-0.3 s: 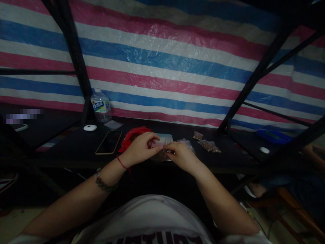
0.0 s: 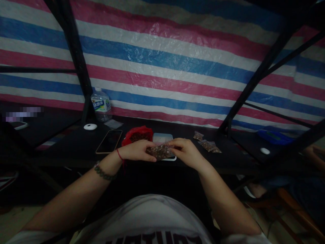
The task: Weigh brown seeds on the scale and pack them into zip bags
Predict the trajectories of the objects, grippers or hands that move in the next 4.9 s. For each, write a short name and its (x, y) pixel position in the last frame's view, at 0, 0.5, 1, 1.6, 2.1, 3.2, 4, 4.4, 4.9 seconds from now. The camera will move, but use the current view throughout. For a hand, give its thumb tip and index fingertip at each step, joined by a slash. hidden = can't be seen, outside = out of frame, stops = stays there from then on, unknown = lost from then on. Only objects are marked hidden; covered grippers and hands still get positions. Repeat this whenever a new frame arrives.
small zip bag of brown seeds: (162, 151) (161, 144) (139, 134) (140, 132) (140, 131) (139, 127) (165, 135) (176, 129) (186, 144)
left hand: (156, 162)/(159, 157) (156, 152)/(160, 142) (134, 137)/(136, 133) (138, 132)/(138, 130) (138, 130)/(140, 126) (135, 127)/(138, 121) (160, 138)/(158, 129) (161, 142)/(159, 143) (156, 137)/(153, 137)
right hand: (170, 149)/(163, 147) (169, 146)/(167, 139) (173, 141)/(171, 136) (173, 141)/(171, 140) (173, 141)/(170, 141) (173, 143)/(170, 142) (167, 143)/(168, 145) (186, 131)/(186, 131) (192, 141)/(193, 140)

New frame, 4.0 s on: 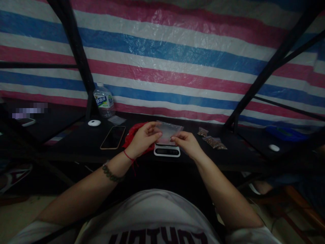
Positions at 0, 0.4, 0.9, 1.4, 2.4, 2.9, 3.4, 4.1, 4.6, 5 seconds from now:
small zip bag of brown seeds: (169, 131) (180, 124) (190, 140) (188, 143) hidden hidden hidden hidden hidden hidden
stack of empty clear zip bags: (185, 148) (185, 148) (185, 148) (190, 148) (186, 144) (186, 144) (186, 145) (187, 145) (189, 141) (194, 141)
left hand: (163, 134)/(161, 125) (164, 138)/(162, 139) (159, 133)/(156, 133) (159, 135)/(157, 135) (159, 135)/(157, 135) (158, 134)/(156, 134) (157, 133)/(156, 133) (157, 135)/(156, 134) (156, 134)/(155, 133) (159, 137)/(158, 137)
right hand: (171, 139)/(171, 141) (191, 127)/(191, 127) (196, 137)/(197, 136) (193, 144)/(193, 139) (193, 148)/(193, 146) (190, 148)/(193, 147) (194, 145)/(195, 145) (187, 142)/(188, 142) (193, 136)/(191, 136) unknown

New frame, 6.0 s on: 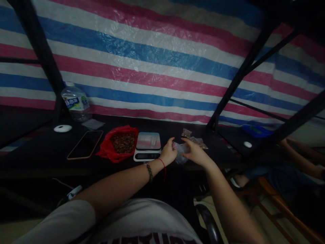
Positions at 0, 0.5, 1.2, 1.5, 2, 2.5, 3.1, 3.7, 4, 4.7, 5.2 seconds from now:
stack of empty clear zip bags: (180, 152) (188, 149) (190, 150) (189, 151) (186, 152) (170, 147) (165, 147) stops
small zip bag of brown seeds: (195, 141) (195, 141) (195, 141) (195, 141) (195, 141) (195, 141) (192, 138) (141, 146) (142, 153) (143, 161) (144, 157)
left hand: (175, 151)/(175, 138) (178, 151)/(175, 139) (177, 151)/(180, 145) (178, 151)/(181, 146) (180, 147)/(182, 143) (153, 128)/(153, 119) (132, 137)/(132, 136) (139, 146)/(136, 152) (140, 152)/(137, 157) (146, 159)/(144, 164) (141, 158)/(140, 162)
right hand: (184, 153)/(180, 139) (187, 153)/(188, 144) (185, 153)/(184, 151) (184, 155)/(182, 152) (188, 149)/(187, 148) (178, 145)/(182, 144) (189, 137)/(191, 134) (143, 152)/(138, 139) (148, 148)/(149, 147) (142, 163)/(143, 167) (144, 158)/(148, 165)

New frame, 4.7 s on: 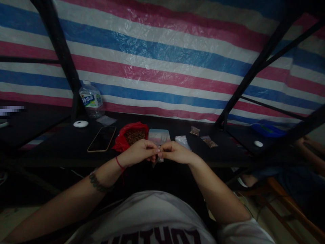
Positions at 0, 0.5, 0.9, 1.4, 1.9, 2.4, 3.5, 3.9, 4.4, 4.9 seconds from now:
small zip bag of brown seeds: (158, 155) (157, 151) (158, 151) (159, 154) (155, 141) (133, 124) (126, 123) (128, 126) stops
left hand: (161, 153)/(159, 157) (155, 152)/(155, 156) (155, 151)/(155, 156) (157, 155)/(158, 146) (152, 146)/(151, 140) (133, 129)/(129, 124) (126, 126)/(127, 122) (127, 126)/(129, 120) (126, 124)/(129, 121) (126, 124)/(129, 121)
right hand: (158, 156)/(158, 161) (158, 152)/(161, 159) (165, 149)/(161, 149) (162, 152)/(157, 155) (164, 147)/(163, 140) (169, 138)/(168, 130) (171, 137)/(170, 135) (171, 138)/(169, 136) (172, 139)/(170, 137) (175, 138)/(174, 137)

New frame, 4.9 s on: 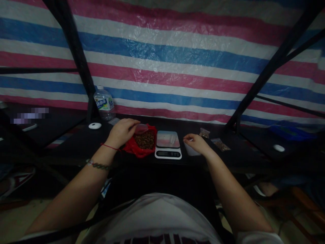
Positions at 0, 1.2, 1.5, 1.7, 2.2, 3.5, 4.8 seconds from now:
small zip bag of brown seeds: (141, 128) (166, 137) (166, 138) (149, 122) (142, 118) (190, 143) (189, 144)
left hand: (136, 126)/(139, 123) (155, 134)/(155, 130) (155, 134)/(155, 130) (141, 123)/(139, 120) (136, 120)/(132, 119) (170, 155)/(169, 154) (168, 156)/(169, 155)
right hand: (184, 141)/(183, 140) (166, 143)/(165, 144) (161, 151)/(161, 149) (158, 147)/(159, 144) (149, 141)/(146, 136) (193, 137)/(192, 133) (188, 139)/(191, 133)

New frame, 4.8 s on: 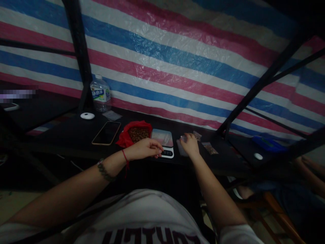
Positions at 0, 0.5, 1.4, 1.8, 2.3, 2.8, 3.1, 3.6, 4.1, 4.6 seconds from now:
small zip bag of brown seeds: (197, 136) (197, 136) (197, 135) (195, 137) (195, 143) (165, 151) (165, 149) (165, 143) (164, 151) (165, 151)
left hand: (163, 153)/(163, 152) (163, 155)/(164, 154) (161, 154)/(162, 153) (161, 153)/(162, 152) (162, 147)/(163, 144) (159, 142)/(156, 143) (159, 144)/(153, 148) (159, 142)/(154, 147) (163, 150)/(160, 154) (162, 151)/(159, 155)
right hand: (181, 140)/(184, 134) (176, 141)/(180, 137) (201, 133)/(202, 133) (192, 140)/(193, 136) (191, 135)/(191, 133) (158, 141)/(154, 138) (162, 150)/(160, 141) (165, 141)/(166, 141) (155, 156)/(160, 156) (162, 151)/(163, 158)

